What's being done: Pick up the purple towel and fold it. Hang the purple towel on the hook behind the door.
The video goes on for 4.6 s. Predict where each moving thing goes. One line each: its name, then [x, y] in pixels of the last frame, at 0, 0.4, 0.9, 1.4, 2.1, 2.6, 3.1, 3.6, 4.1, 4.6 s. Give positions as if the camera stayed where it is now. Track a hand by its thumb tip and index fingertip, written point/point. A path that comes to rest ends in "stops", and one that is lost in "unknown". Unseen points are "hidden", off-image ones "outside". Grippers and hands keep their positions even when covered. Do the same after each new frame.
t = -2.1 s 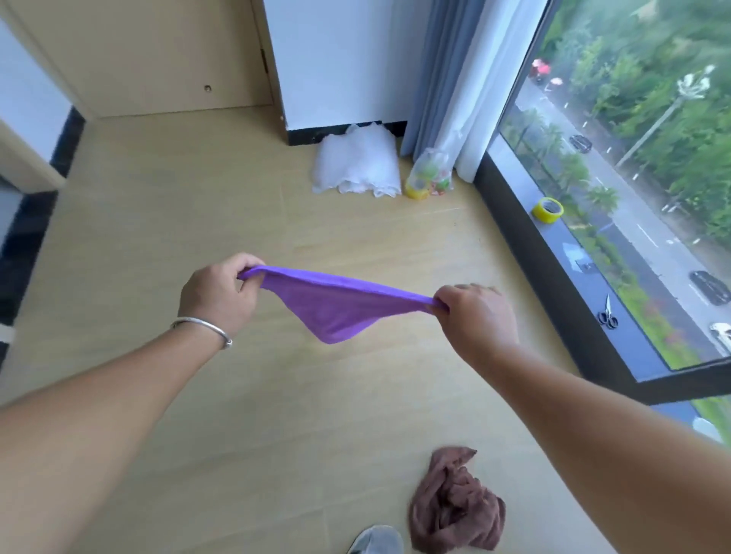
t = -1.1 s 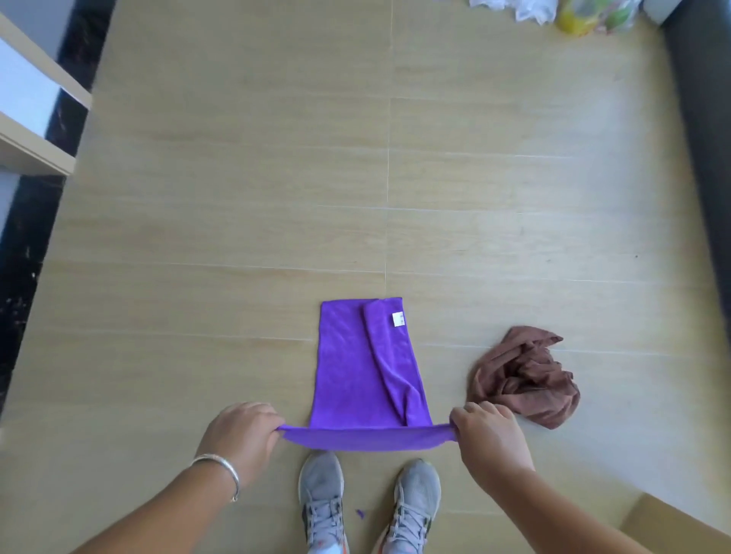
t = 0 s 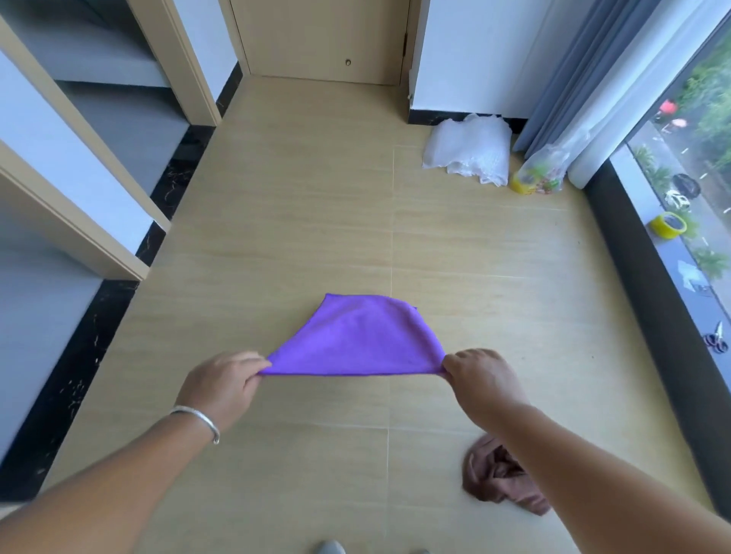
purple towel: [362, 339] [362, 418] [365, 425] [368, 416] [364, 377] [363, 378] [368, 402] [373, 266] hidden hidden
left hand: [254, 377]/[267, 374] [275, 471]/[286, 467] [305, 418]/[305, 420] [352, 405]/[353, 383] [345, 406]/[339, 386] [327, 415]/[323, 410] [310, 392]/[315, 377] [238, 198]/[269, 208] unknown
right hand: [436, 364]/[447, 372] [426, 472]/[435, 479] [412, 415]/[414, 417] [394, 402]/[392, 386] [393, 422]/[394, 396] [401, 424]/[397, 410] [424, 389]/[423, 377] [543, 186]/[514, 191] unknown

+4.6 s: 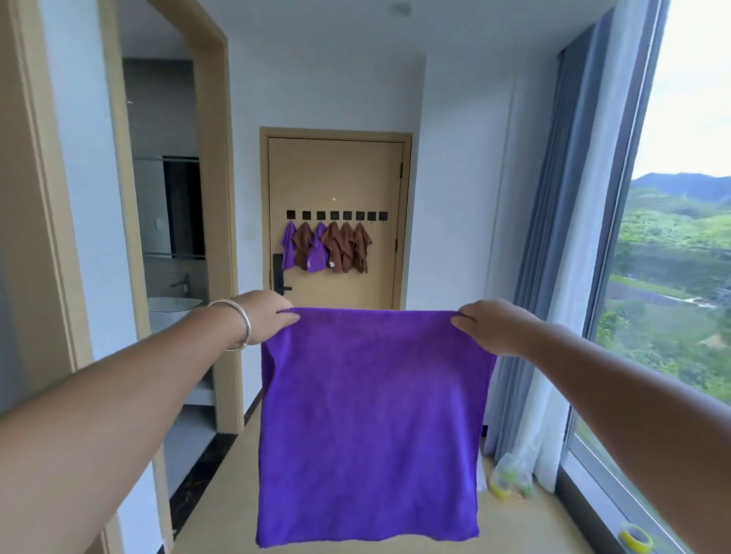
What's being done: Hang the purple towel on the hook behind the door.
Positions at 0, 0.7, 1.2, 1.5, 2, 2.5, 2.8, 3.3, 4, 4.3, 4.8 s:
purple towel: [371, 423] [373, 359] [382, 324] [373, 316] [357, 283] [361, 276] [366, 265] [368, 265] [366, 247] [368, 248] [370, 239]
left hand: [298, 312]/[278, 331] [310, 285]/[302, 299] [332, 277]/[324, 288] [334, 274]/[328, 283] [327, 254]/[323, 261] [334, 248]/[331, 251] [341, 240]/[337, 244] [346, 241]/[345, 242] [350, 230]/[348, 234] [350, 228]/[352, 230] [353, 223]/[360, 223]
right hand: [457, 310]/[464, 324] [428, 277]/[429, 285] [422, 271]/[423, 278] [408, 273]/[409, 279] [388, 253]/[390, 259] [386, 245]/[388, 250] [389, 237]/[392, 243] [389, 240]/[392, 244] [386, 231]/[390, 234] [387, 226]/[388, 229] [381, 221]/[377, 221]

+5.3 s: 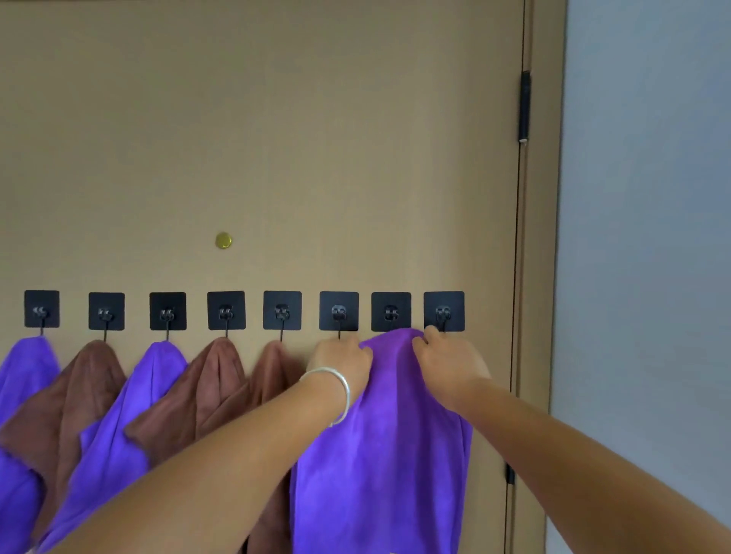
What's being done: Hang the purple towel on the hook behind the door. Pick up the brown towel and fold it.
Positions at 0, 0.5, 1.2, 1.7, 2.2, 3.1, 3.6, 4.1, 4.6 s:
purple towel: [386, 451] [408, 479] [399, 500] [399, 500] hidden hidden hidden hidden hidden
left hand: [350, 356]/[359, 350] [384, 438]/[373, 418] [447, 378]/[447, 351] [607, 486]/[610, 389] unknown
right hand: [433, 355]/[422, 348] [410, 404]/[407, 385] [513, 417]/[515, 394] outside unknown

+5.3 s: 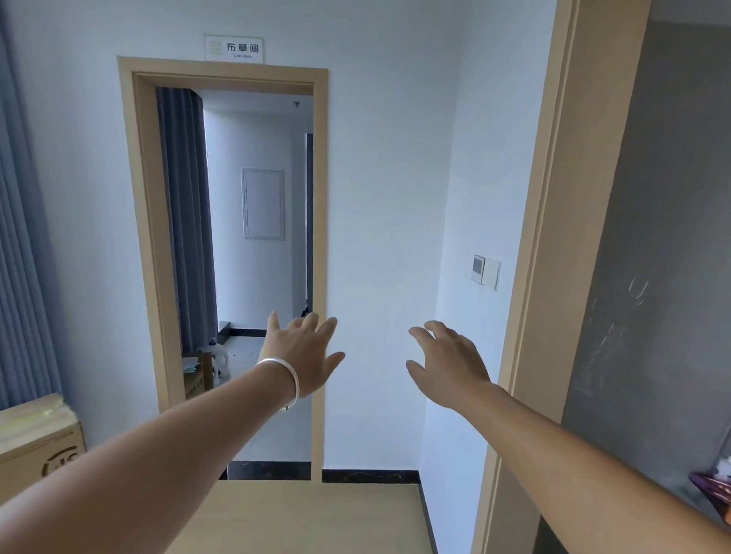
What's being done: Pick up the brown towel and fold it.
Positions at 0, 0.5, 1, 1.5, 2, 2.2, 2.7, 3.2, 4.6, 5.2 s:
left hand: [343, 350]/[332, 318] [327, 288]/[322, 270] [290, 281]/[283, 268] [204, 294]/[187, 281] [64, 343]/[35, 333] [9, 353]/outside outside outside outside outside
right hand: [410, 356]/[413, 327] [365, 293]/[368, 276] [322, 279]/[321, 270] [233, 285]/[226, 273] [107, 329]/[92, 319] [51, 341]/[32, 330] outside outside outside outside

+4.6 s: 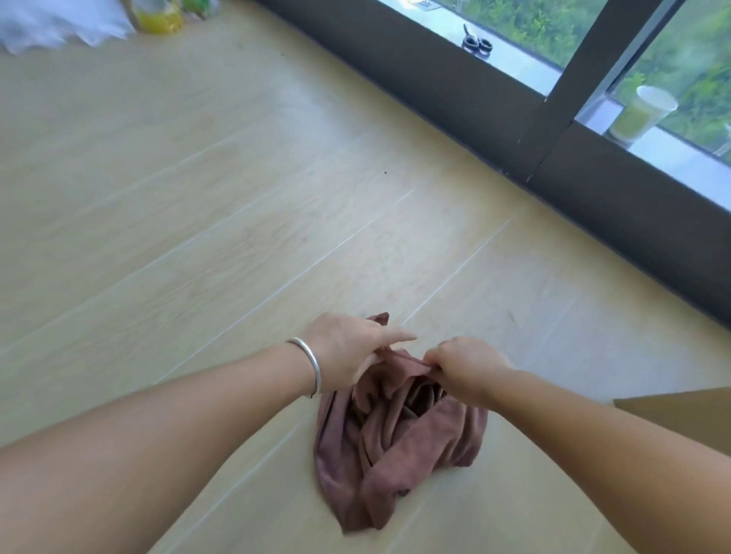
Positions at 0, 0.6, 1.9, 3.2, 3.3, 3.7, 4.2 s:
brown towel: [394, 434] [321, 224] hidden [61, 495] [59, 496] outside hidden
left hand: [383, 347]/[412, 337] [190, 195]/[193, 192] unknown
right hand: [429, 365]/[433, 374] [466, 50]/[487, 77] unknown

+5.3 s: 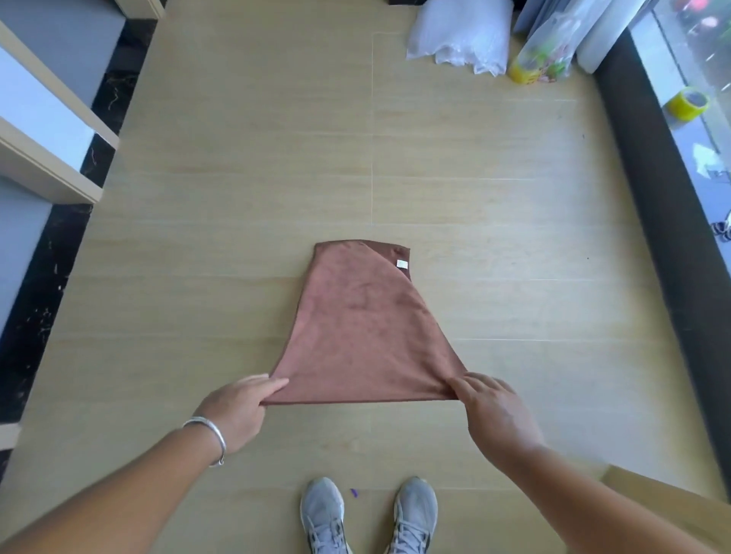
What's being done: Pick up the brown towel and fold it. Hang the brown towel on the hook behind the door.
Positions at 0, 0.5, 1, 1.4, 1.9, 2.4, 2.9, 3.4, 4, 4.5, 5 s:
brown towel: [363, 329] [362, 362] [366, 345] [366, 346] [366, 349] [362, 326] outside hidden hidden hidden hidden
left hand: [253, 399]/[286, 372] [293, 410]/[300, 408] [322, 295]/[315, 273] [337, 391]/[341, 363] [325, 384]/[326, 383] [287, 317]/[292, 319] unknown
right hand: [476, 415]/[451, 388] [442, 412]/[431, 410] [414, 288]/[415, 272] [394, 393]/[389, 366] [409, 386]/[404, 381] [438, 318]/[430, 311] unknown

